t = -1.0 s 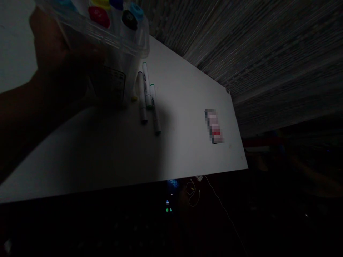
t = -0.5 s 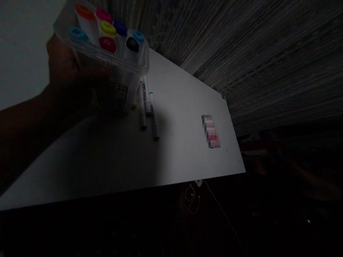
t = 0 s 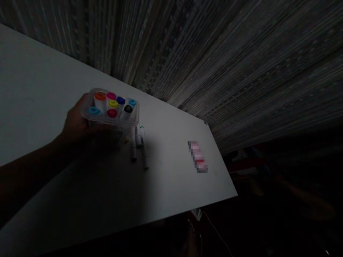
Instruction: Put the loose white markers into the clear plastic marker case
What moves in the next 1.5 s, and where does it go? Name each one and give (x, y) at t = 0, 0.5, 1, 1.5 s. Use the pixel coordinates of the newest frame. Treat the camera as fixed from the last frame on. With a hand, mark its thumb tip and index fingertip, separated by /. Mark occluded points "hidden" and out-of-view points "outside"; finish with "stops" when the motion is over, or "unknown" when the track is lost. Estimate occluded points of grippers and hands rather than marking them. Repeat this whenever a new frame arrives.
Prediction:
right hand: (175, 227)/(180, 216) (181, 221)/(184, 201) (176, 245)/(186, 222) (174, 234)/(185, 213)

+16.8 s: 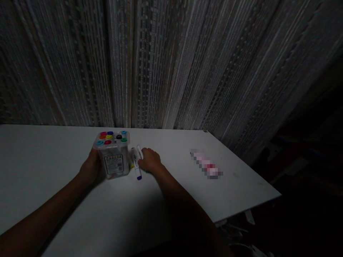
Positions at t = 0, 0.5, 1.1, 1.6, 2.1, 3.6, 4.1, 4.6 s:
clear plastic marker case: hidden (114, 156) (118, 155) (114, 155) (114, 157) (116, 149) stops
white marker with green caps: (140, 153) (138, 156) (148, 157) (125, 117) (121, 134) (118, 136) stops
white marker with purple caps: (136, 164) (136, 164) (136, 164) (136, 164) (136, 164) (135, 158) (134, 157) hidden
right hand: (139, 160)/(141, 154) (139, 159)/(141, 154) (144, 151)/(144, 150) (114, 111)/(122, 116) (116, 130)/(117, 126) (135, 162)/(138, 160) (132, 158)/(138, 159) (131, 163)/(136, 165)

